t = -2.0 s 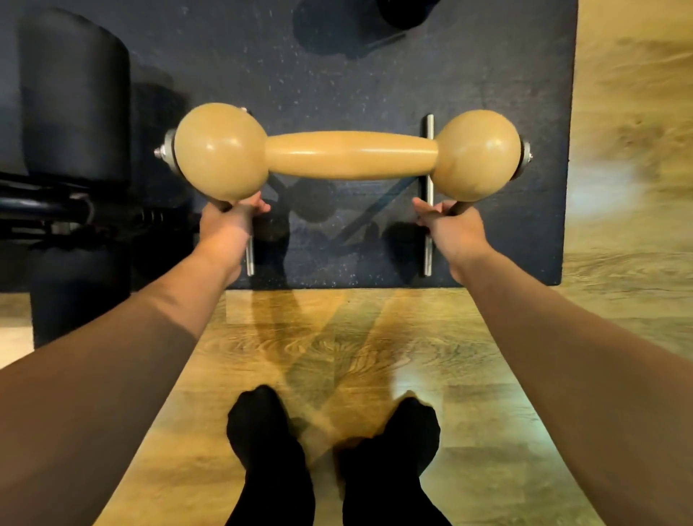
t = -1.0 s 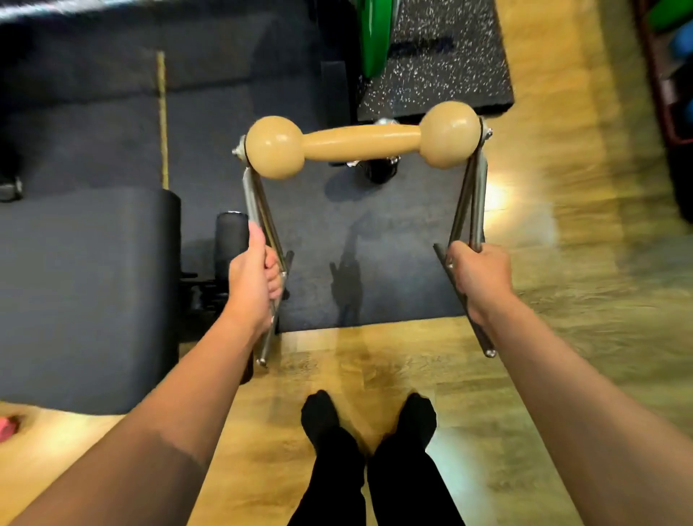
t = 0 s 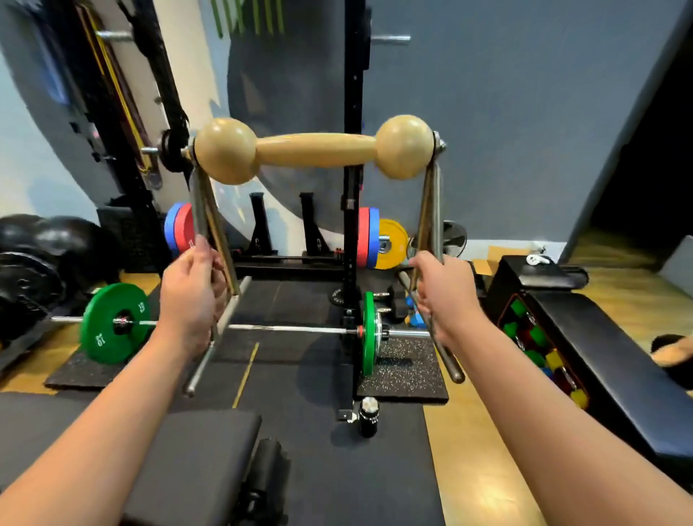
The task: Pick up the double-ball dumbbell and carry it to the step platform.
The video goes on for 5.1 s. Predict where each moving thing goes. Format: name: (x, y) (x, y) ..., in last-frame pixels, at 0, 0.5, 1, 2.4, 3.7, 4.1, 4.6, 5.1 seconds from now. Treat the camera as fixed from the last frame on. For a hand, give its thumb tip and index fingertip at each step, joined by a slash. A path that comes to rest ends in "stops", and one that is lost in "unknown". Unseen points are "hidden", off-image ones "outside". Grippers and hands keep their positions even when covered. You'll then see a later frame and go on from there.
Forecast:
wooden double-ball dumbbell on metal legs: (315, 150) outside hidden hidden hidden hidden hidden hidden
left hand: (197, 233)/(214, 267) outside unknown
right hand: (413, 259)/(421, 268) (364, 75)/(358, 162) outside unknown

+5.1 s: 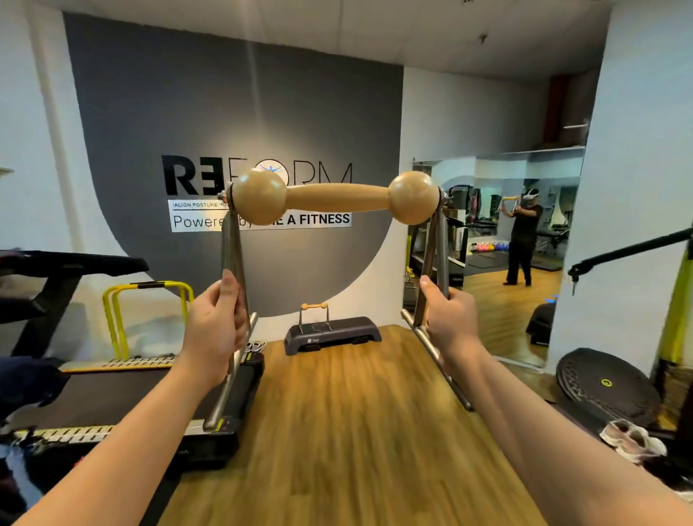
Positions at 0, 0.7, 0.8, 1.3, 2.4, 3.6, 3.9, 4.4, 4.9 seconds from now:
wooden double-ball dumbbell on metal legs: (338, 197) (367, 202) (367, 200) (360, 204) (359, 211) (359, 229) (358, 241) (355, 271) (353, 293)
left hand: (232, 272)/(239, 307) (325, 232)/(327, 249) (329, 230)/(331, 245) (330, 226)/(333, 236) (340, 227)/(343, 233) (342, 243)/(345, 244) (342, 255)/(345, 256) (340, 285)/(342, 285) (339, 306)/(342, 306)
right hand: (425, 277)/(426, 305) (412, 230)/(409, 248) (409, 225)/(407, 243) (386, 225)/(383, 235) (376, 224)/(377, 231) (371, 241)/(371, 245) (371, 252)/(371, 258) (367, 282)/(366, 284) (366, 304)/(365, 305)

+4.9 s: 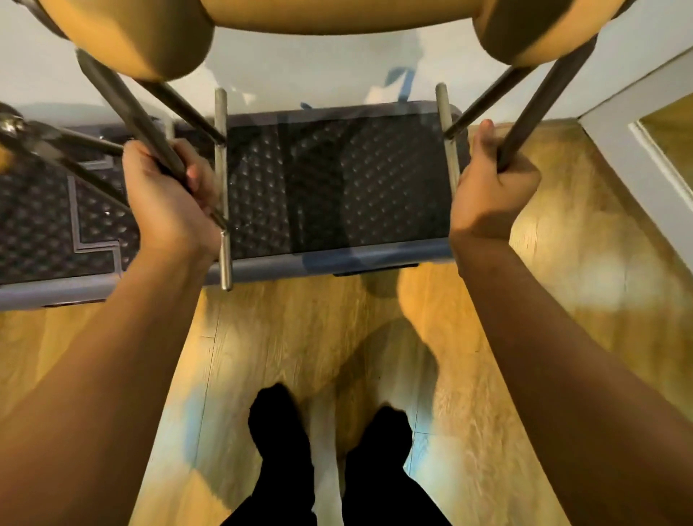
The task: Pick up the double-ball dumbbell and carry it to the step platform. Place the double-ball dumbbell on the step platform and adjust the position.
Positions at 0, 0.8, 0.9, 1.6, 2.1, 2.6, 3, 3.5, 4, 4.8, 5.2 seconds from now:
wooden double-ball dumbbell on metal legs: (344, 11) (341, 88) (343, 98) (353, 111) (353, 111) (353, 111) (353, 111) (355, 114) (361, 120) (350, 125) (333, 115)
wooden double-ball dumbbell on metal legs: (22, 141) (22, 141) (22, 141) (22, 141) (22, 141) (22, 141) (22, 141) outside outside outside outside
left hand: (165, 136)/(187, 169) (214, 164)/(232, 185) (215, 164)/(233, 188) (242, 220)/(255, 217) (73, 220)/(52, 68) outside outside outside outside outside (4, 157)/outside
right hand: (479, 128)/(464, 156) (441, 150)/(431, 179) (441, 155)/(432, 186) (403, 210)/(407, 219) (292, 103)/outside (249, 164)/outside (265, 158)/outside (271, 164)/(289, 61) (276, 167)/(284, 96) (291, 156)/(282, 143) (275, 144)/(264, 134)

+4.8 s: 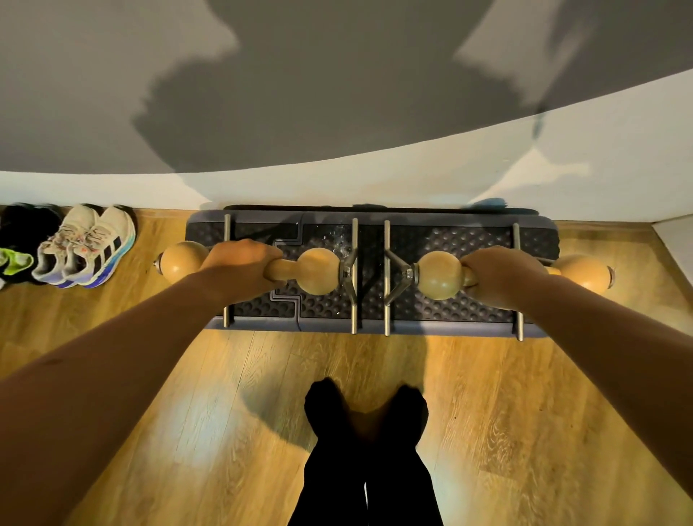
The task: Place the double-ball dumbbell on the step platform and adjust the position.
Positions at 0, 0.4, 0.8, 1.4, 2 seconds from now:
wooden double-ball dumbbell on metal legs: (509, 275) (499, 269) (493, 270) (492, 269) (488, 267)
wooden double-ball dumbbell on metal legs: (250, 267) (265, 261) (270, 257) (279, 260) (278, 260)
left hand: (287, 273)/(275, 273) (300, 269)/(290, 265) (303, 267)/(296, 263) (313, 270)/(302, 265) (315, 273)/(306, 258)
right hand: (466, 286)/(465, 281) (457, 278)/(454, 275) (451, 280)/(448, 273) (448, 279)/(444, 270) (443, 282)/(443, 256)

